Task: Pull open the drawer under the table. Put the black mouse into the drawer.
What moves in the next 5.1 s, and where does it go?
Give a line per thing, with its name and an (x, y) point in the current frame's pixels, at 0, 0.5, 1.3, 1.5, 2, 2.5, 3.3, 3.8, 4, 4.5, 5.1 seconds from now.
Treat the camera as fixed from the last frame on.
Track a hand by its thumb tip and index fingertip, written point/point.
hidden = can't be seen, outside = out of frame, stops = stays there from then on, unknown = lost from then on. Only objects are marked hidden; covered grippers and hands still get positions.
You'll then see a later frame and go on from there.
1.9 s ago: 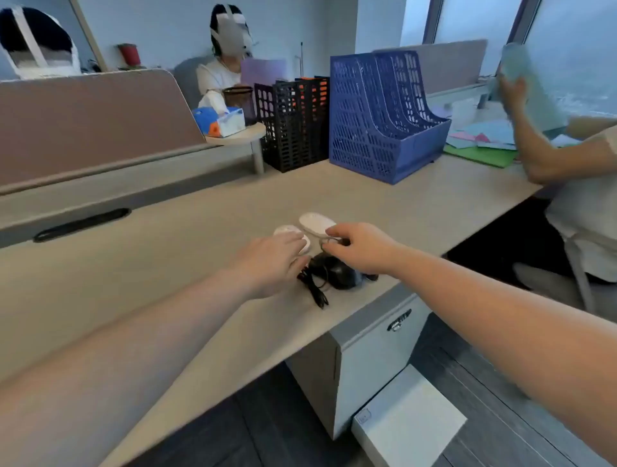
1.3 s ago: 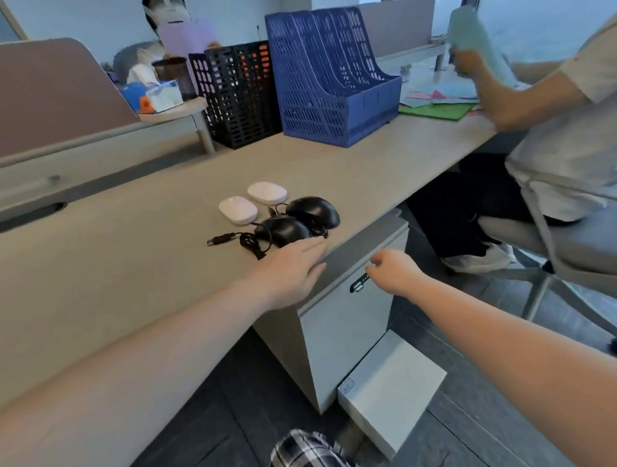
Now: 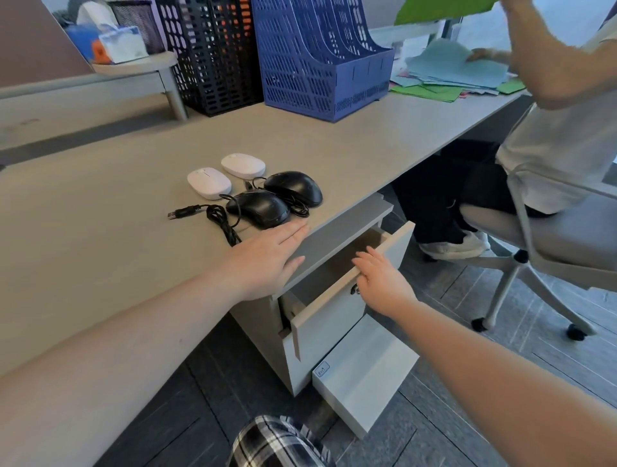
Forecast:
light wooden drawer with lock: (351, 287) (374, 304) (389, 334) stops
black wired mouse: (258, 208) (258, 208) (258, 208) (267, 210) (267, 206) (280, 217) (379, 282) (342, 298) stops
black wired mouse: (293, 189) (293, 189) (293, 189) (293, 189) (284, 187) (327, 200) (416, 260) (364, 273) (362, 274) (363, 273) (367, 279)
left hand: (304, 253)/(311, 216) (305, 259)/(307, 217) (297, 223)/(289, 212) (287, 223)/(261, 179) (270, 220)/(269, 189) (262, 221)/(283, 205) (377, 293)/(391, 274) (341, 318)/(353, 286) (364, 321)/(354, 289) (368, 317)/(348, 283) (325, 218)/(326, 225)
right hand: (360, 268)/(352, 256) (387, 286)/(403, 307) (390, 268)/(404, 283) (347, 220)/(356, 226) (281, 204)/(280, 171) (328, 218)/(322, 185) (410, 273)/(405, 244) (363, 289)/(363, 263) (361, 289)/(362, 260) (366, 283)/(363, 259) (331, 191)/(326, 193)

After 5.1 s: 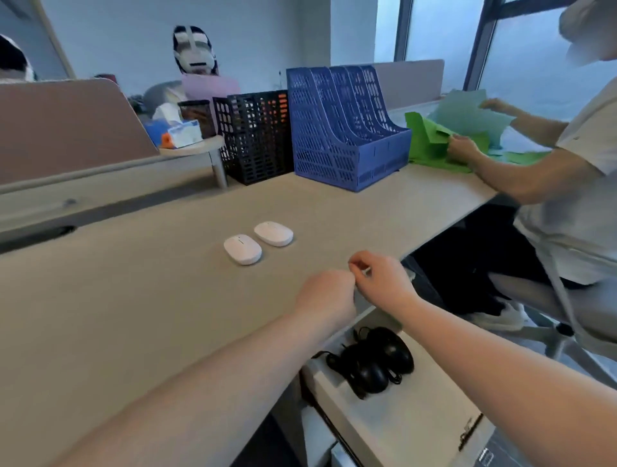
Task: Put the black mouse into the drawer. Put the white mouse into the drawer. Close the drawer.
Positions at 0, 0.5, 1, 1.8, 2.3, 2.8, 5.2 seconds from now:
light wooden drawer with lock: (416, 404) (416, 404) (416, 404) (416, 404) (416, 404) (416, 404) (368, 356)
white wireless mouse: (243, 248) (243, 248) (250, 249) (355, 322) (406, 399) (414, 417) hidden
white wireless mouse: (274, 233) (274, 233) (269, 231) (380, 304) (425, 367) (427, 397) hidden
left hand: (347, 291)/(347, 298) (281, 260)/(258, 235) (274, 252)/(246, 240) (385, 341)/(346, 303) (426, 421)/(393, 365) (443, 446)/(403, 399) (323, 264)/(307, 244)
right hand: (352, 264)/(348, 264) (284, 256)/(290, 237) (260, 234)/(276, 221) (372, 322)/(389, 301) (426, 390)/(438, 370) (437, 422)/(444, 412) (402, 315)/(398, 327)

